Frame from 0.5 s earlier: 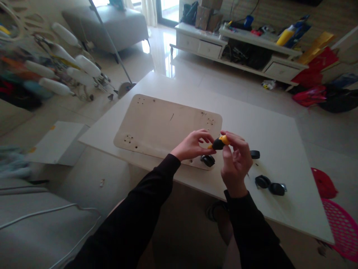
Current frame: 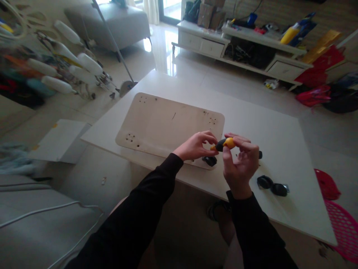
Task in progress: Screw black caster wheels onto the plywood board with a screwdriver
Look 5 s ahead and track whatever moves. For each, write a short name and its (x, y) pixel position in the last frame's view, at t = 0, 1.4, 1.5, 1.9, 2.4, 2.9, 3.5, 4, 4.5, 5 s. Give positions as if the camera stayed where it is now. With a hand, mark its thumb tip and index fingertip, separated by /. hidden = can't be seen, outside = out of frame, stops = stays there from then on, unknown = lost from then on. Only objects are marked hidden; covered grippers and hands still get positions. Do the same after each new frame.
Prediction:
yellow and black screwdriver: (220, 145) (255, 144) (258, 145) (275, 149) (288, 154) (263, 137) (252, 138) (266, 138) (279, 142) (297, 149)
plywood board: (170, 129) (170, 129) (172, 127) (176, 129) (181, 130) (182, 131) (183, 131) (183, 131) (185, 131) (192, 128)
left hand: (219, 153)/(219, 150) (192, 159)/(196, 155) (189, 160)/(193, 158) (190, 160)/(192, 161) (200, 156)/(200, 156) (200, 157)/(199, 156) (200, 157)/(200, 157) (201, 156)/(200, 157) (206, 153)/(203, 154) (219, 146)/(215, 146)
right hand: (223, 149)/(231, 142) (265, 137)/(278, 134) (268, 138)/(279, 135) (285, 141)/(294, 138) (300, 146)/(310, 144) (271, 134)/(277, 134) (257, 133)/(262, 133) (274, 133)/(279, 134) (293, 138)/(300, 140) (313, 145)/(321, 147)

